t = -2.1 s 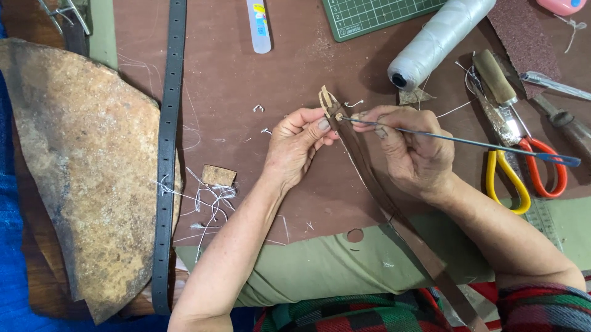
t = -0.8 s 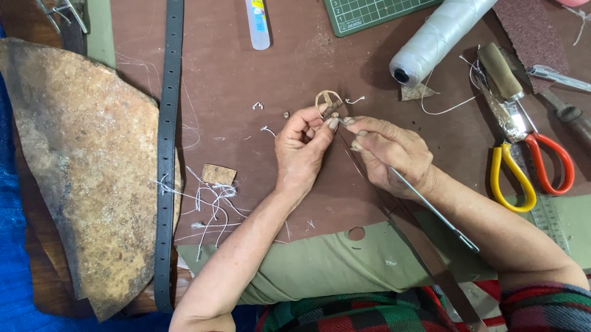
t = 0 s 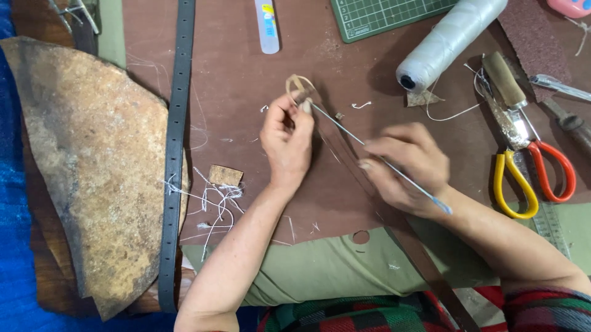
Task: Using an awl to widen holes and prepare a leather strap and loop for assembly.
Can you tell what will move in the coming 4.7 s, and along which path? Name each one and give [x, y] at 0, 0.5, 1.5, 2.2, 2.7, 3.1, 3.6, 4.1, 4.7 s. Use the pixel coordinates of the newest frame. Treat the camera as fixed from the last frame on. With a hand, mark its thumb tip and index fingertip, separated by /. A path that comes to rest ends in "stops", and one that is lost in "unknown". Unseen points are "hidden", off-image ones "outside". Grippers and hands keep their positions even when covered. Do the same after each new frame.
brown leather strap with tan loop: [380, 205] [370, 192] [384, 206] [378, 205] [381, 210] [370, 200] [378, 210] stops
long metal needle: [380, 158] [374, 124] [375, 152] [377, 143] [383, 159] [381, 179] [416, 137] [404, 122] [404, 122]
wooden-handled awl: [510, 91] [510, 91] [510, 91] [510, 91] [510, 91] [510, 91] [510, 91] [510, 91] [534, 101]
left hand: [303, 106]/[299, 92] [278, 94]/[275, 79] [304, 110]/[306, 93] [310, 111]/[311, 98] [314, 110]/[315, 96] [297, 102]/[298, 87] [315, 104]/[313, 88] [318, 107]/[315, 95] [317, 108]/[314, 96]
right hand: [368, 159]/[368, 145] [409, 135]/[395, 124] [387, 186]/[384, 160] [398, 169]/[388, 146] [392, 166]/[381, 160] [389, 196]/[379, 184] [414, 149]/[416, 136] [547, 124]/[564, 102] [494, 140]/[506, 127]

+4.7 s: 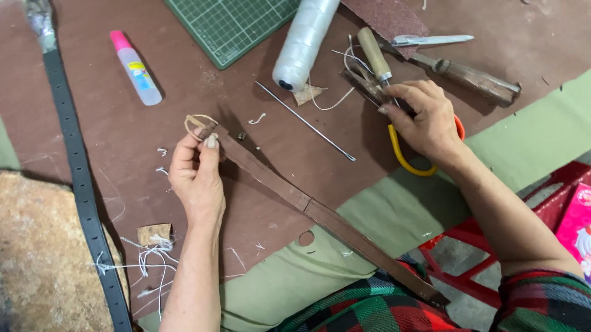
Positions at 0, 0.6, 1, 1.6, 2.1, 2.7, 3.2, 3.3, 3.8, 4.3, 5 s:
brown leather strap with tan loop: [308, 205] [308, 208] [305, 210] [300, 215] [302, 215] [304, 210] stops
wooden-handled awl: [380, 67] [359, 73] [359, 73] [359, 73] [359, 73] [359, 73] [359, 73] [367, 51] [419, 47] [254, 172] [249, 168]
right hand: [383, 107]/[386, 92] [442, 48]/[429, 27] [343, 83]/[337, 77] [222, 134]/[210, 136] [219, 131]/[210, 130] [260, 119]/[258, 115] [344, 53]/[334, 43] [360, 42]/[375, 35] [413, 46]/[421, 29] [308, 166]/[321, 144] [285, 163]/[298, 147]

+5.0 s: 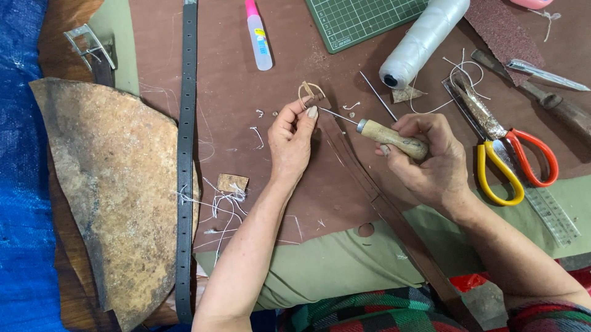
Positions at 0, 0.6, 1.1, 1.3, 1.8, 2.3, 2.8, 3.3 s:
right hand: [380, 146]/[401, 134] [385, 151]/[368, 144] [387, 139]/[372, 125] [387, 139]/[372, 126] [376, 156]/[352, 132] [363, 154]/[358, 129] [374, 139]/[363, 124] [372, 146]/[348, 131]

